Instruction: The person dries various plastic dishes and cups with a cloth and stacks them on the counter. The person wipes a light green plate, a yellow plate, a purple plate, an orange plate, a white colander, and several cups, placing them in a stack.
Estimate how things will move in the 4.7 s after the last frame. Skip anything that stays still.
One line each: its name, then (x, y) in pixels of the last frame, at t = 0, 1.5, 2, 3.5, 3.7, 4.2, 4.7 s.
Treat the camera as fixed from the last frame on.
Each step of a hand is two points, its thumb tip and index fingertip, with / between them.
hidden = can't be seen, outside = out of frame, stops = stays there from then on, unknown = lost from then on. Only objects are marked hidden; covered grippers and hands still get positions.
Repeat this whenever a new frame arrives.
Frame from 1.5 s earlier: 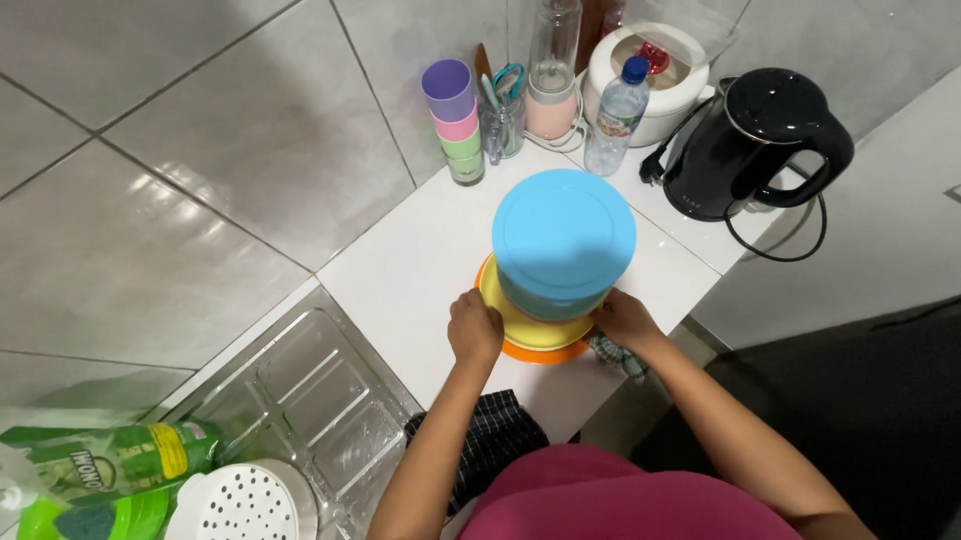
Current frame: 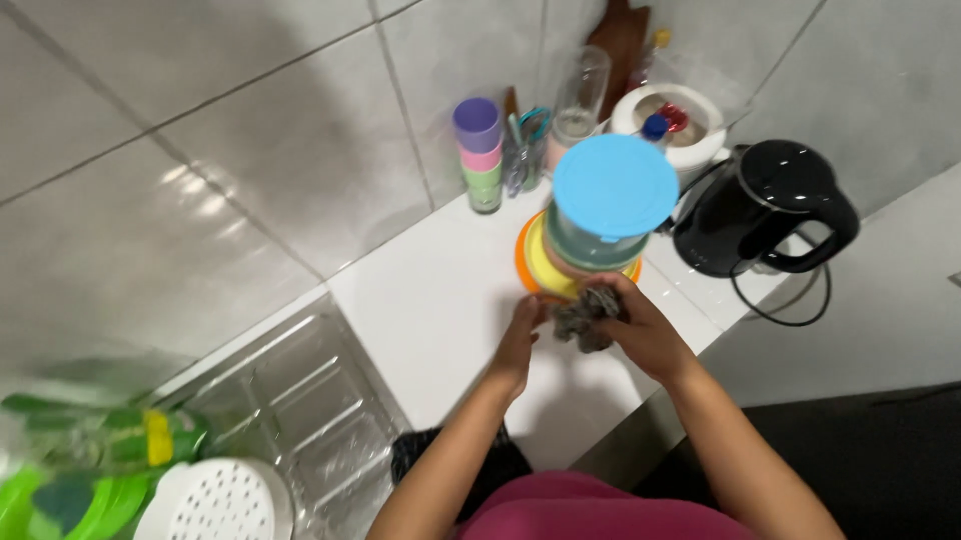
white plastic colander: (218, 507) outside outside outside outside outside outside
green-grey checked cloth: (586, 316) outside outside outside outside outside outside
left hand: (534, 304)/(535, 292) outside outside outside outside outside outside
right hand: (594, 325)/(586, 285) (245, 531)/(225, 504) outside outside outside outside outside/(142, 531)

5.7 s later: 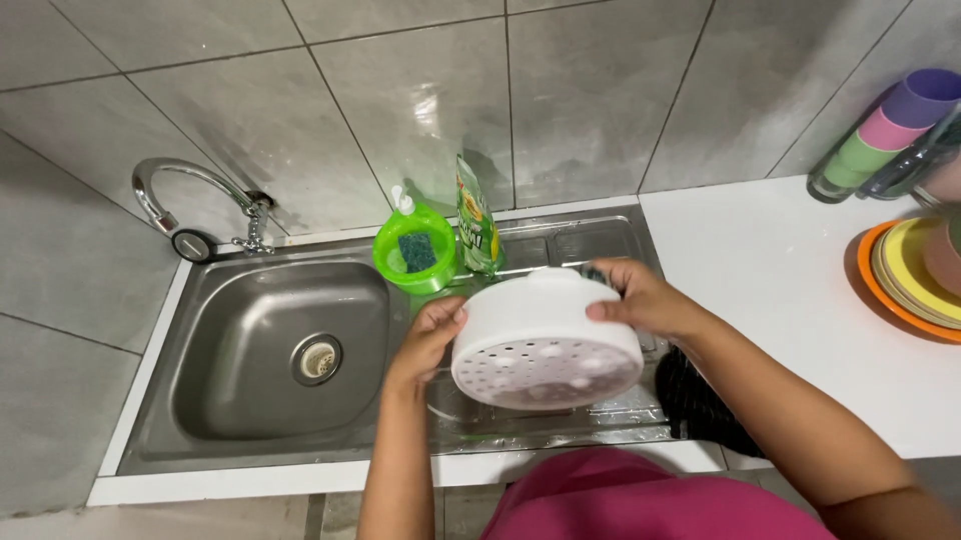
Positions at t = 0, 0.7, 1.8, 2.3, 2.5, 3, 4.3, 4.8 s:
white plastic colander: (547, 342) (535, 312) (508, 274) (500, 273) (538, 294) (624, 318) (908, 231) (791, 241)
green-grey checked cloth: (598, 276) (534, 243) (605, 252) (535, 323) (594, 247) (717, 299) (913, 304) outside
left hand: (465, 310)/(481, 312) (511, 304)/(525, 295) (423, 306)/(442, 281) (427, 293)/(441, 279) (464, 301)/(475, 290) (544, 304)/(573, 301) (852, 253)/(833, 269) (785, 297)/(781, 293)
right hand: (589, 313)/(570, 294) (552, 297)/(543, 267) (598, 304)/(591, 264) (536, 375)/(524, 322) (567, 307)/(569, 270) (662, 326)/(667, 286) (876, 347)/(886, 337) outside

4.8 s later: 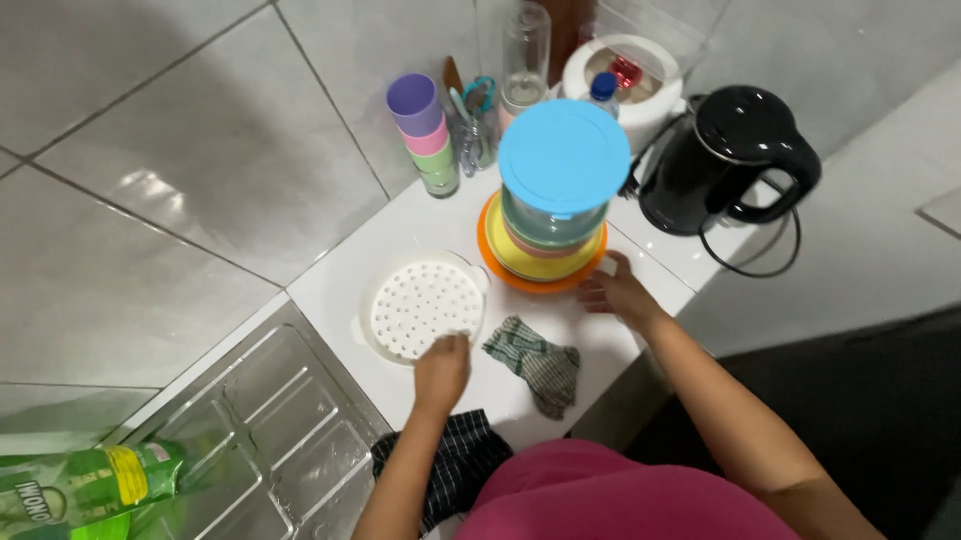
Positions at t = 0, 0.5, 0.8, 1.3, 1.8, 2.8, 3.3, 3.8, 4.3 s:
stack of colorful plates and containers with blue lid: (553, 202) (578, 205) (566, 211) (553, 253) (572, 236) (403, 299) (426, 294) (467, 237) (531, 159)
white plastic colander: (423, 306) (431, 293) (425, 294) (433, 323) stops
left hand: (462, 344)/(460, 338) (482, 294)/(476, 294) (483, 281)/(480, 278) (496, 255)/(489, 224) (507, 242)/(497, 207) (388, 315)/(372, 299) (368, 326)/(363, 317) (412, 283)/(410, 284) (476, 217)/(463, 231)
right hand: (592, 269)/(609, 254) (603, 275)/(603, 256) (611, 281)/(609, 261) (627, 305)/(618, 284) (635, 297)/(626, 284) (478, 314)/(477, 262) (506, 319)/(514, 279) (543, 267)/(548, 253) (590, 215)/(587, 201)

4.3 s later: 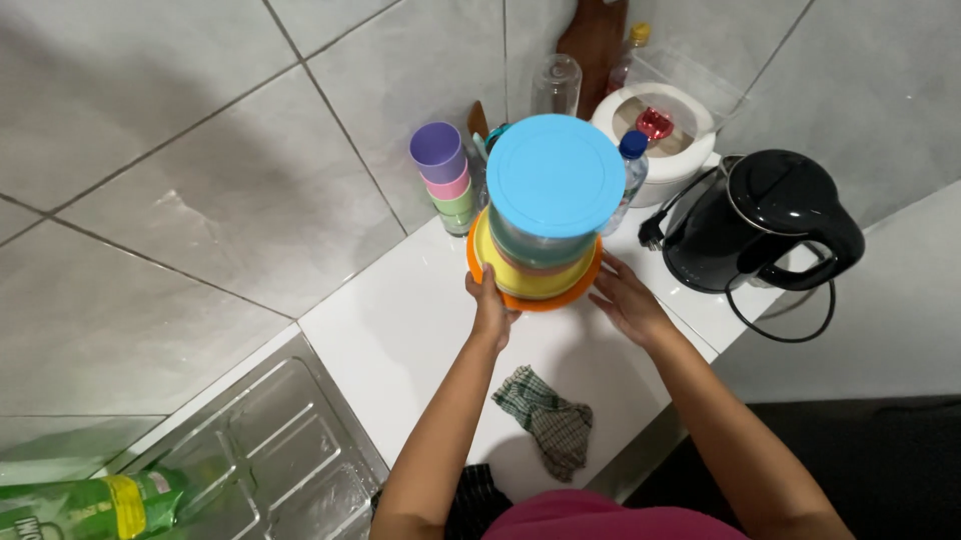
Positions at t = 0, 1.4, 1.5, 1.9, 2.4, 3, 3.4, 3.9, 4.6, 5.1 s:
stack of colorful plates and containers with blue lid: (545, 220) (488, 304) stops
green-grey checked cloth: (548, 422) outside outside outside outside outside outside outside outside outside
left hand: (485, 266)/(471, 274) outside outside outside outside outside outside outside outside outside
right hand: (603, 273)/(601, 254) outside outside outside outside outside outside outside outside outside

